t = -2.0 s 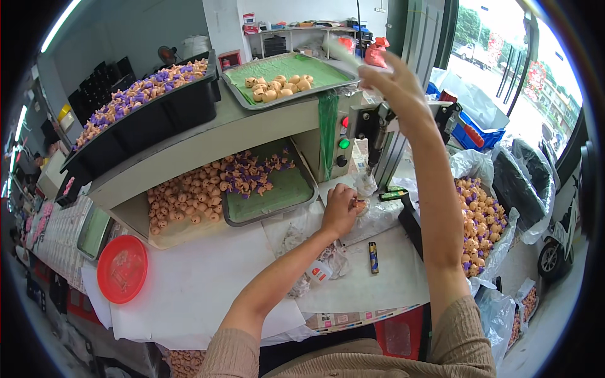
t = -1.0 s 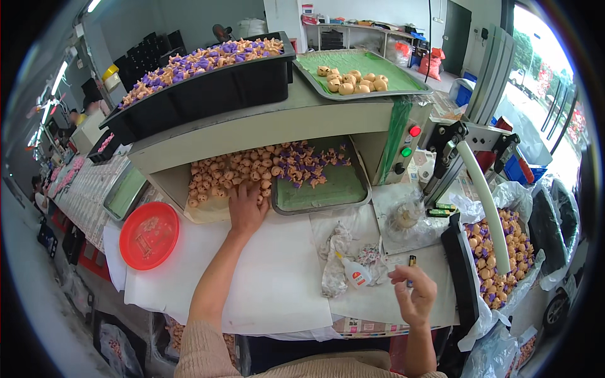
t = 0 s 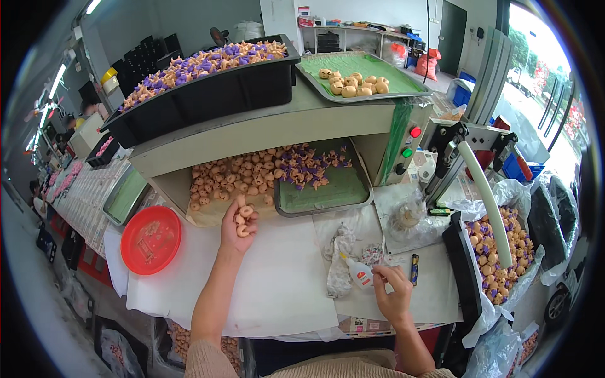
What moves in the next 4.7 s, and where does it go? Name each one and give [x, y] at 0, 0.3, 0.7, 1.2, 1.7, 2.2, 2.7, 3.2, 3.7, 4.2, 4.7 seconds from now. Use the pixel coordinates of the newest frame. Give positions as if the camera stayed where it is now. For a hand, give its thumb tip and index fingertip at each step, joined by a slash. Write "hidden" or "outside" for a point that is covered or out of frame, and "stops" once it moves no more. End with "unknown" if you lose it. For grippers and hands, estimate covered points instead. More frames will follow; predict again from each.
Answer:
white glue bottle with yellow nozzle: [360, 273] [360, 273] [374, 273] [379, 288] [371, 291] [374, 293] [372, 295] [372, 296] [376, 294] [359, 274] [361, 270]
handful of peach doll heads: [243, 220] [264, 257] [289, 280] [313, 295] [312, 294] [314, 295] [316, 295] [317, 294] [319, 293] [294, 292] [268, 289]
left hand: [238, 201]/[245, 203] [264, 244]/[267, 238] [292, 267]/[297, 256] [317, 285]/[321, 274] [317, 286]/[322, 276] [319, 288]/[323, 277] [323, 291]/[324, 276] [324, 290]/[325, 276] [324, 288]/[326, 275] [295, 283]/[304, 272] [263, 280]/[277, 270]
right hand: [376, 279]/[375, 270] [359, 279]/[366, 264] [365, 280]/[373, 265] [359, 287]/[372, 275] [348, 290]/[363, 277] [354, 292]/[367, 281] [354, 292]/[366, 281] [356, 292]/[367, 281] [361, 290]/[373, 279] [347, 276]/[357, 267] [299, 178]/[297, 166]

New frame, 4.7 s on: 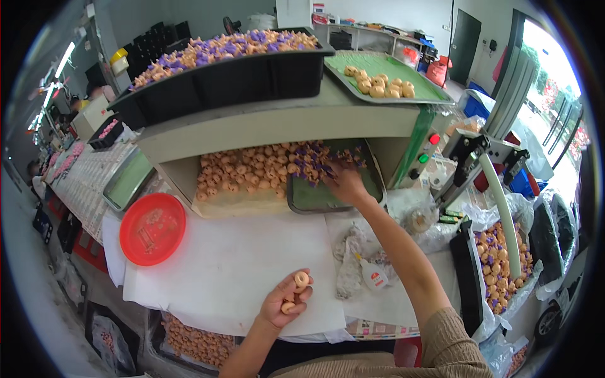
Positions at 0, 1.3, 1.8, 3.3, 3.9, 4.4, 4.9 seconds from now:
white press lever handle: [503, 213] [503, 213] [503, 213] [503, 213] [517, 166] [460, 106] [460, 106]
handful of peach doll heads: [295, 292] [291, 280] [317, 278] [362, 269] [370, 280] [364, 277] [398, 257]
assembled peach and purple doll: [419, 220] [419, 220] [419, 220] [419, 220] [419, 220] [419, 220] [488, 237]
small purple doll body: hidden [337, 195] [351, 261] [361, 286] [361, 264] [327, 258] [369, 240]
left hand: [291, 282]/[305, 272] [290, 270]/[304, 257] [321, 270]/[328, 254] [381, 270]/[379, 261] [384, 255]/[391, 250] [374, 253]/[381, 250] [416, 234]/[418, 233]
right hand: [328, 178]/[326, 165] [338, 184]/[332, 171] [355, 251]/[347, 240] [393, 269]/[391, 254] [514, 157]/[518, 145] [473, 211]/[476, 203] [500, 228]/[507, 221]

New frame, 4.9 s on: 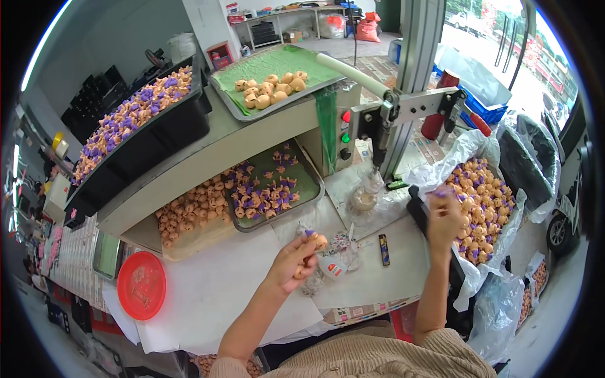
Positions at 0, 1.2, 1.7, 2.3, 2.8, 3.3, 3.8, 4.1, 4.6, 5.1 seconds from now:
white glue bottle with yellow nozzle: [331, 266] [331, 266] [328, 267] [346, 268] [333, 277] [338, 279] [338, 280] [340, 278] [343, 271] [324, 258]
white press lever handle: [354, 75] [448, 183] [431, 178] stops
handful of peach doll heads: [301, 268] hidden [290, 268] [271, 289] [269, 288] [272, 288] [273, 288] [275, 287] [272, 287] [246, 295]
small purple doll body: [311, 234] [361, 197] stops
left hand: [314, 241]/[320, 238] [363, 209]/[359, 206] [289, 252]/[302, 247] [269, 277]/[275, 267] [266, 278]/[272, 266] [271, 279]/[274, 267] [274, 281]/[274, 266] [275, 280]/[275, 266] [270, 279]/[274, 267] [236, 283]/[248, 277]
right hand: [432, 201]/[439, 190] [485, 200]/[470, 189] [328, 277]/[331, 259] [304, 282]/[313, 266] [291, 287]/[301, 271] [297, 286]/[306, 271] [297, 287]/[307, 273] [301, 285]/[310, 271] [306, 277]/[315, 264] [280, 241]/[279, 233]

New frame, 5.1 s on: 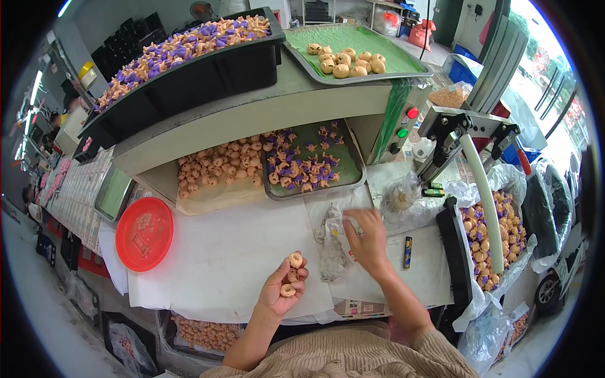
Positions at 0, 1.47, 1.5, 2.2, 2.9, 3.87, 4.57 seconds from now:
white press lever handle: [487, 200] [487, 200] [487, 200] [477, 95] [445, 80] [455, 75] [487, 200]
handful of peach doll heads: [291, 275] [311, 277] [311, 277] [334, 289] [349, 254] hidden [350, 249]
small purple doll body: [400, 198] [400, 198] [400, 198] [400, 198] [456, 214] hidden hidden
small purple doll body: hidden [338, 268] [338, 268] [345, 254] [350, 219] [411, 201] [402, 198]
left hand: [284, 260]/[298, 254] [320, 273]/[325, 265] [320, 273]/[325, 265] [344, 265]/[348, 258] [372, 229]/[373, 222] [427, 210]/[426, 199] [353, 228]/[362, 226]
right hand: [346, 223]/[348, 214] [339, 275]/[333, 265] [339, 275]/[333, 264] [494, 90]/[489, 73] [463, 221]/[463, 213] [493, 105]/[498, 88] [380, 263]/[389, 243]

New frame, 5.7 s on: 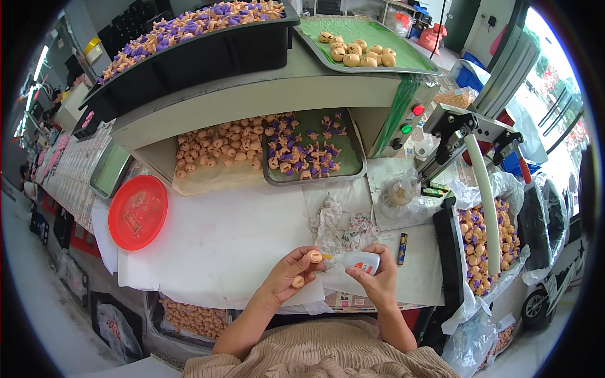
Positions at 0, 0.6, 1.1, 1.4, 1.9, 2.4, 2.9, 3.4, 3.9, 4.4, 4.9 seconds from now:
white glue bottle with yellow nozzle: [360, 262] [356, 265] [360, 266] [359, 268] [360, 267] [360, 264] [346, 251] stops
handful of peach doll heads: [305, 269] [304, 266] [304, 264] [306, 264] [307, 264] [304, 263] [290, 262] [282, 268] [291, 266] [296, 281] [302, 277]
small purple doll body: hidden hidden hidden hidden hidden hidden hidden [328, 170] [324, 240] [328, 255] [334, 245]
left hand: [307, 258]/[316, 247] [305, 254]/[316, 246] [306, 254]/[314, 244] [307, 255]/[315, 243] [308, 254]/[315, 242] [304, 253]/[312, 242] [285, 248]/[299, 242] [274, 251]/[289, 244] [293, 252]/[301, 239] [311, 262]/[316, 249] [322, 256]/[325, 246]
right hand: [349, 269]/[361, 254] [342, 268]/[354, 256] [346, 266]/[360, 255] [346, 266]/[360, 256] [349, 264]/[362, 255] [349, 263]/[361, 254] [342, 251]/[354, 243] [329, 170]/[328, 164] [316, 239]/[315, 227] [324, 254]/[323, 242] [334, 248]/[333, 237]

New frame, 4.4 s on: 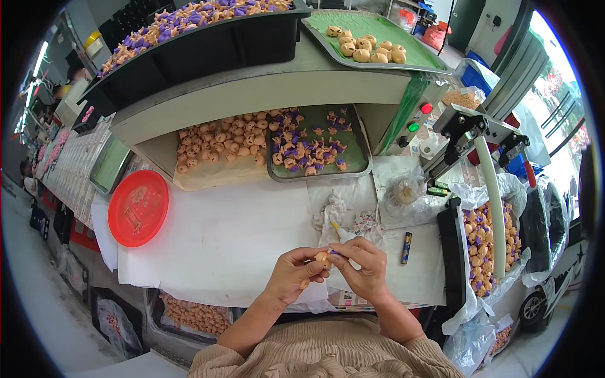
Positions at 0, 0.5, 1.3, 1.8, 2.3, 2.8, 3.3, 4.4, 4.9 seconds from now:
white glue bottle with yellow nozzle: [347, 237] [347, 237] [347, 237] [347, 237] [347, 237] [347, 237] [347, 237] [374, 258] [367, 265]
handful of peach doll heads: [304, 283] [311, 279] [323, 272] [380, 257] hidden hidden hidden [337, 254] [337, 253]
small purple doll body: [405, 193] [405, 193] [405, 193] [483, 223] hidden hidden hidden hidden hidden
small purple doll body: [333, 253] [339, 244] [322, 229] [344, 216] [408, 197] [410, 198] [405, 194] stops
left hand: [320, 264]/[325, 251] [332, 258]/[335, 247] [336, 242]/[344, 234] [398, 229]/[400, 221] [445, 203]/[440, 198] [443, 209]/[442, 199] [419, 197]/[418, 190] [327, 252]/[339, 243] [328, 250]/[340, 244]
right hand: [335, 256]/[334, 244] [345, 250]/[344, 239] [471, 191]/[470, 186] [492, 221]/[497, 214] [497, 232]/[498, 224] [530, 156]/[538, 142] [522, 250]/[531, 222] [380, 269]/[388, 258] [371, 270]/[382, 259]

